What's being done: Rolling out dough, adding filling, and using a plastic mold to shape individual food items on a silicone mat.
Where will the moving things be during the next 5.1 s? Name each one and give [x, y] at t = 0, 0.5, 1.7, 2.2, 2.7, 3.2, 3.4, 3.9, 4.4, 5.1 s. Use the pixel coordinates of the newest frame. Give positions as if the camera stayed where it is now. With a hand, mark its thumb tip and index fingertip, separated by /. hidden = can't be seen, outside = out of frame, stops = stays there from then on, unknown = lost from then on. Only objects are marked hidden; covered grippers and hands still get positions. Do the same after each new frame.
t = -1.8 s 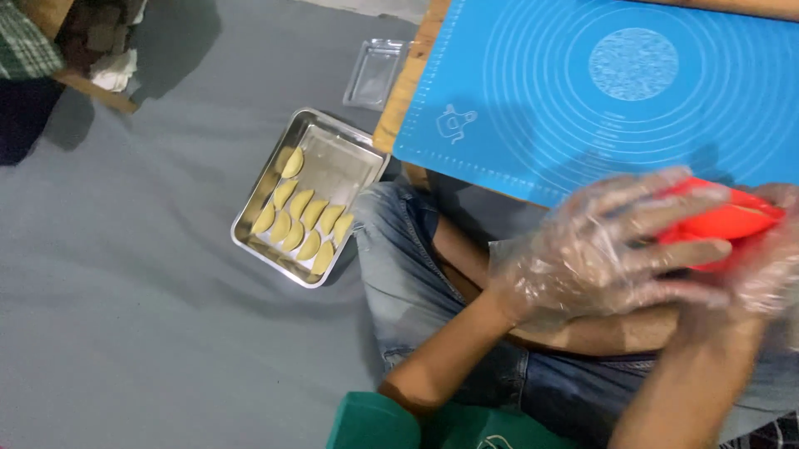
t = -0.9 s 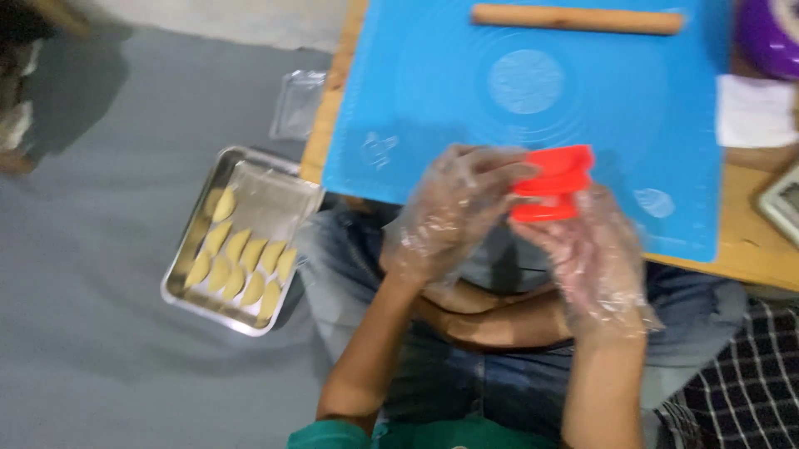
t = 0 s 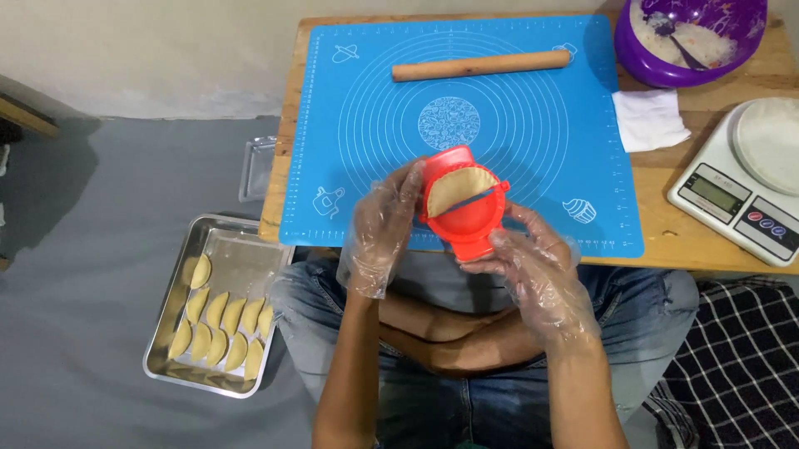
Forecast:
red plastic dumpling mold: [464, 206] [469, 210] [468, 204] [469, 196] [448, 179] [448, 179] [448, 179] hidden hidden hidden
half-moon dumpling: [457, 188] [464, 187] [439, 174] [361, 175] [187, 247] [198, 290] [210, 297] [185, 298] [173, 274] [183, 266]
left hand: [415, 170]/[426, 161] [421, 189]/[466, 195] [450, 165]/[451, 168] [372, 157]/[388, 157] [225, 219]/[264, 203] [264, 264]/[272, 261] [268, 286]/[259, 283] [195, 303]/[209, 299] [204, 281]/[213, 289] [200, 278]/[216, 286]
right hand: [492, 235]/[491, 205] [484, 233]/[484, 203] [495, 209]/[491, 197] [511, 203]/[508, 190] [498, 165]/[507, 163] [288, 284]/[287, 265] [275, 284]/[272, 288] [236, 280]/[250, 275] [209, 267]/[226, 258] [207, 269]/[224, 262]

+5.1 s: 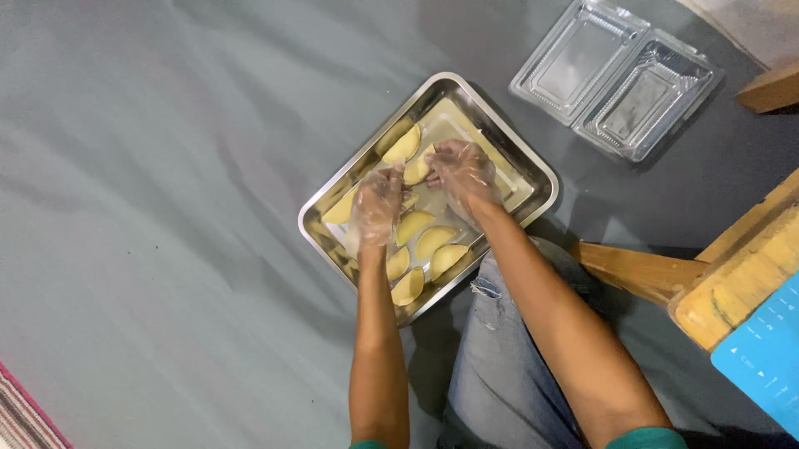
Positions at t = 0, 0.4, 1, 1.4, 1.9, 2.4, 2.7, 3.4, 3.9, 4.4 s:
left hand: [403, 167]/[405, 179] [397, 167]/[392, 180] [401, 170]/[398, 178] [365, 194]/[362, 195] [367, 243]/[363, 241] [364, 247]/[363, 249] [365, 251]/[367, 260] [365, 254]/[363, 262] [362, 257]/[359, 258] [350, 281]/[343, 280]
right hand: [413, 157]/[429, 155] [423, 159]/[422, 156] [435, 151]/[431, 142] [432, 162]/[428, 153] [435, 184]/[432, 166] [436, 197]/[429, 169] [440, 207]/[427, 173] [439, 199]/[425, 158] [427, 181]/[424, 141] [489, 257]/[488, 233]

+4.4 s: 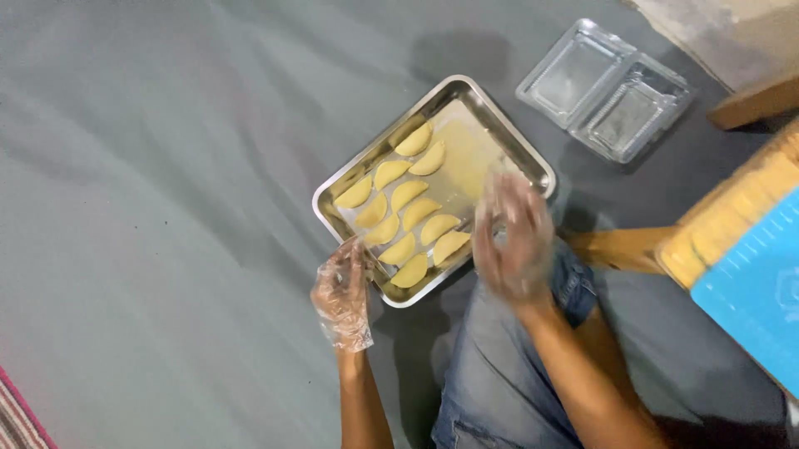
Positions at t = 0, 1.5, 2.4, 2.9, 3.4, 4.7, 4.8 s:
left hand: [362, 245]/[355, 243] outside outside outside outside outside outside
right hand: [492, 221]/[494, 193] outside outside outside outside outside outside

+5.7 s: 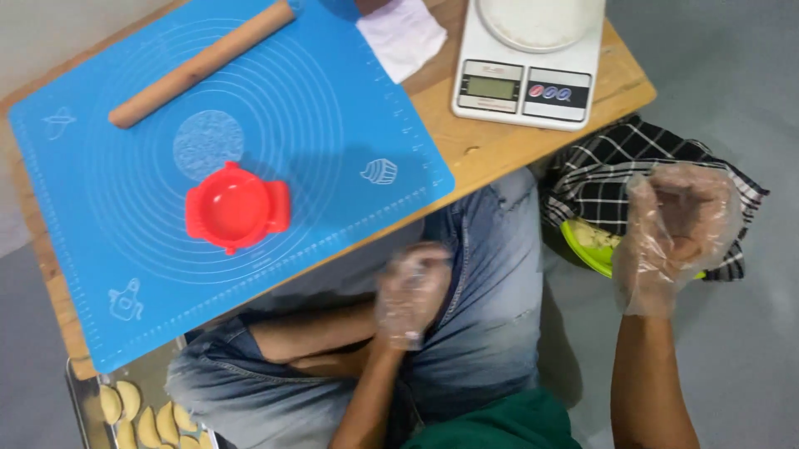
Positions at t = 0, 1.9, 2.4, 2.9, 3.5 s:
white folded cloth: [402, 35] [402, 35] [402, 35] [379, 31] outside
wooden rolling pin: [202, 64] [202, 64] [202, 64] [202, 64] [189, 75]
left hand: [437, 258]/[444, 256] [338, 287]/[343, 298] [331, 276]/[340, 284] [349, 283]/[364, 279] [162, 91]/[138, 82]
right hand: [641, 173]/[665, 186] [531, 156]/[535, 155] [354, 259]/[354, 238] [366, 50]/[380, 57] [154, 40]/[175, 35]

